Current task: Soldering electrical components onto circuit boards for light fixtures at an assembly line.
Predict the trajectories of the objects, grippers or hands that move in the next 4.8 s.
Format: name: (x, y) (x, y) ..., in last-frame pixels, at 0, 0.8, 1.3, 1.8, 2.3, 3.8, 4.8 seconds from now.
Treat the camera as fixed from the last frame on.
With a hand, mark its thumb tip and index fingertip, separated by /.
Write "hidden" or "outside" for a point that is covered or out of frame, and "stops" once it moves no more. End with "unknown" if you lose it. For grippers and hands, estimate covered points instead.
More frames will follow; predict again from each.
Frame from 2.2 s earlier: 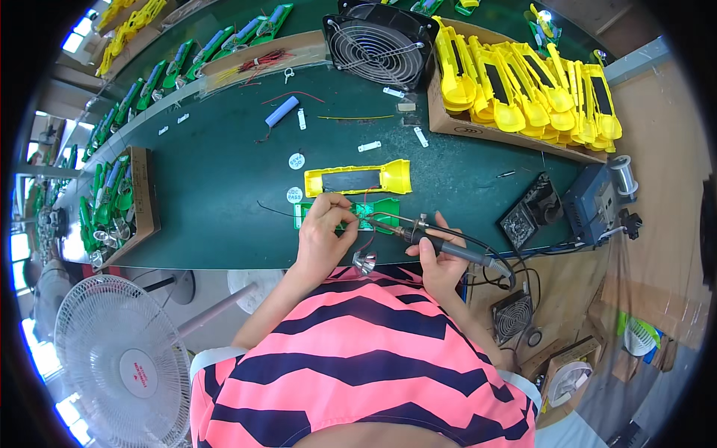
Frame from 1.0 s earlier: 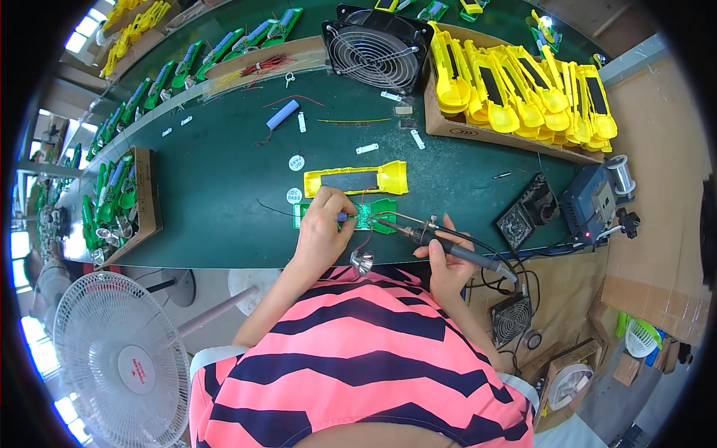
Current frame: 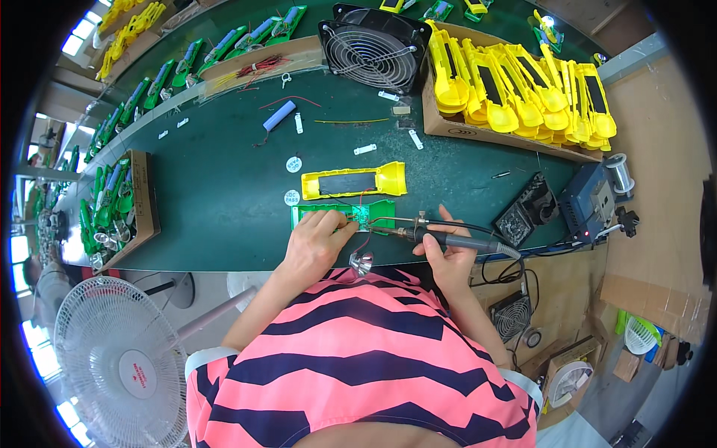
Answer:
soldering iron: (439, 237) (439, 232) (465, 239) (488, 223) (505, 217) (501, 226) (514, 229)
yellow flashlight shell with solar panel: (354, 183) (354, 183) (354, 183) (343, 196) (275, 23) (288, 1) (334, 38)
green flashlight shell with circuit board: (347, 216) (347, 216) (347, 216) (347, 216) (290, 36) (302, 2) (348, 48)
left hand: (343, 237)/(352, 226) (343, 236)/(351, 225) (340, 226)/(349, 213) (304, 214)/(298, 199) (249, 71)/(231, 52) (301, 20)/(271, 6) (300, 78)/(280, 48)
right hand: (422, 237)/(428, 226) (422, 233)/(429, 220) (452, 235)/(461, 226) (481, 223)/(489, 216) (498, 213)/(503, 209) (489, 223)/(500, 217) (502, 226)/(510, 218)

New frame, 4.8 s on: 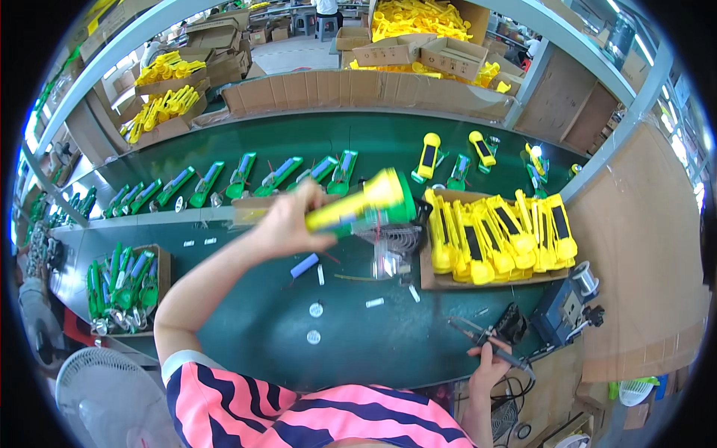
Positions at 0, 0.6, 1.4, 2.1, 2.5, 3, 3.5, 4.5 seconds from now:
soldering iron: (493, 346) (455, 337) (388, 339) (439, 319) (425, 333) (422, 324) (417, 332) (457, 345)
yellow flashlight shell with solar panel: (354, 204) (343, 325) (348, 337) (356, 319) (357, 319) (376, 323) (371, 324) (350, 297)
green flashlight shell with circuit board: (367, 220) (349, 346) (359, 348) (366, 341) (360, 354) (360, 354) (360, 354) (362, 312)
left hand: (327, 239)/(313, 209) (318, 343)/(317, 321) (335, 356)/(314, 346) (331, 338)/(314, 312) (334, 325)/(328, 319) (352, 303)/(352, 305) (355, 336)/(347, 307) (323, 333)/(307, 313)
right hand: (482, 346)/(489, 338) (443, 338)/(449, 324) (361, 360)/(386, 329) (412, 336)/(432, 299) (405, 354)/(420, 322) (408, 330)/(407, 307) (410, 327)/(408, 313) (435, 351)/(456, 330)

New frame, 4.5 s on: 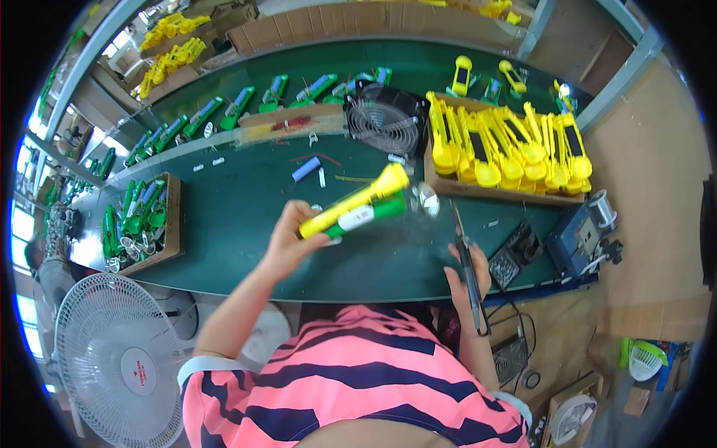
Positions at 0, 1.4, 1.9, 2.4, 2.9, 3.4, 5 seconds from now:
soldering iron: (466, 264) hidden (506, 218) (533, 233) (550, 193) (536, 166) (426, 277)
yellow flashlight shell with solar panel: (354, 202) (481, 203) hidden hidden hidden hidden hidden
green flashlight shell with circuit board: (364, 215) (488, 231) hidden hidden hidden hidden hidden
yellow flashlight shell with solar panel: hidden hidden hidden hidden hidden (537, 137) (375, 255)
green flashlight shell with circuit board: (351, 87) (351, 87) (351, 87) (351, 87) (363, 94) (273, 122) (353, 266)
left hand: (325, 238)/(309, 217) (435, 238)/(422, 200) unknown
right hand: (443, 269)/(466, 248) (487, 234)/(502, 203) (481, 235)/(510, 214) (525, 233)/(534, 222) (534, 191)/(552, 175) (530, 163)/(534, 145) (408, 273)/(414, 257)

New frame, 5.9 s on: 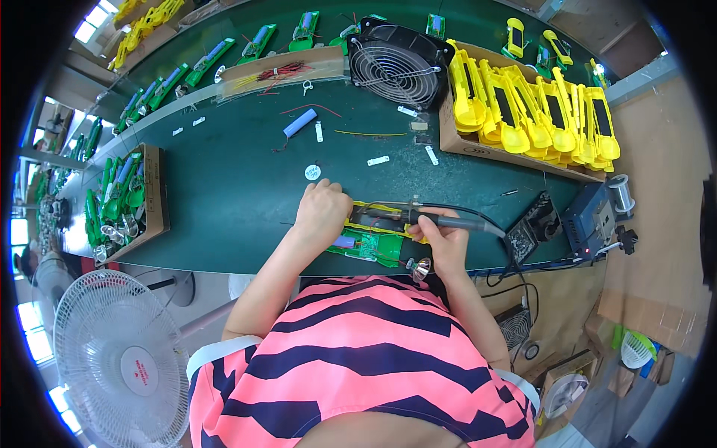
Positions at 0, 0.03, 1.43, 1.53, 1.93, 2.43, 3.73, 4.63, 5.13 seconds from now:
soldering iron: (431, 220) (432, 220) (425, 227) (434, 228) (454, 218) (444, 216) (419, 228) (452, 264) (447, 260)
yellow flashlight shell with solar panel: (378, 217) (378, 217) (362, 212) (359, 214) (360, 214) (360, 214) (366, 200) stops
left hand: (339, 213)/(342, 213) (339, 213)/(341, 213) (374, 221)/(375, 220) (370, 219)/(371, 219) (368, 217)/(368, 217) (367, 217)/(368, 216) (363, 233)/(361, 219) (371, 243)/(369, 238) (365, 240)/(362, 236)
right hand: (418, 218)/(417, 210) (423, 219)/(422, 210) (407, 236)/(409, 206) (413, 233)/(415, 211) (439, 221)/(440, 211) (431, 218)/(432, 209) (399, 251)/(398, 208) (434, 264)/(441, 250) (431, 259)/(438, 247)

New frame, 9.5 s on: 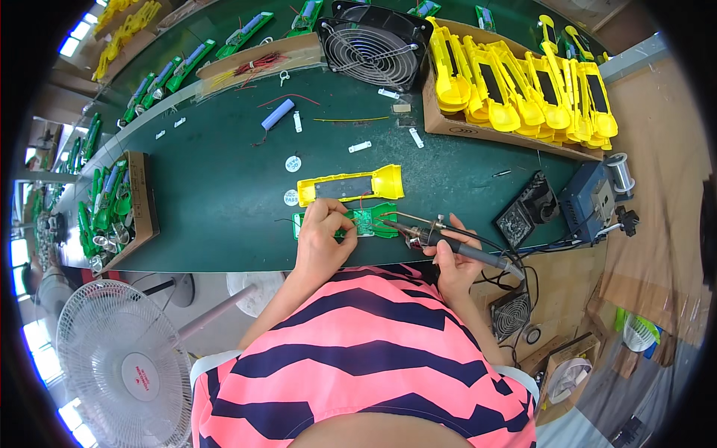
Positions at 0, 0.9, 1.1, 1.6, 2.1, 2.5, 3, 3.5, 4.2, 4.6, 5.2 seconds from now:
soldering iron: (450, 243) (446, 241) (447, 237) (443, 234) (440, 232) (452, 236) (479, 242) (495, 234) (475, 247) (477, 242) (594, 131)
yellow flashlight shell with solar panel: (350, 186) (350, 186) (350, 186) (350, 186) (350, 186) (350, 186) (351, 185) (349, 204) outside outside outside
green flashlight shell with circuit board: (348, 222) (348, 222) (348, 222) (348, 222) (348, 222) (348, 222) (348, 222) (363, 222) outside outside outside
green flashlight shell with circuit board: (392, 1) (392, 1) (392, 1) (392, 1) (392, 1) (392, 1) (392, 1) (392, 1) (392, 1) outside (335, 229)
left hand: (348, 230)/(344, 228) (310, 233)/(319, 213) (341, 243)/(351, 229) (348, 241)/(355, 231) (346, 240)/(353, 231) (347, 239)/(355, 231) (307, 193)/(308, 173) (325, 237)/(307, 222) (372, 13)/outside outside (338, 241)/(340, 219)
right hand: (433, 245)/(441, 231) (430, 244)/(434, 230) (430, 238)/(434, 226) (428, 235)/(432, 224) (425, 233)/(429, 221) (438, 235)/(442, 221) (463, 237)/(469, 222) (481, 222)/(484, 215) (467, 236)/(469, 229) (469, 231)/(471, 224) (577, 122)/(597, 111)

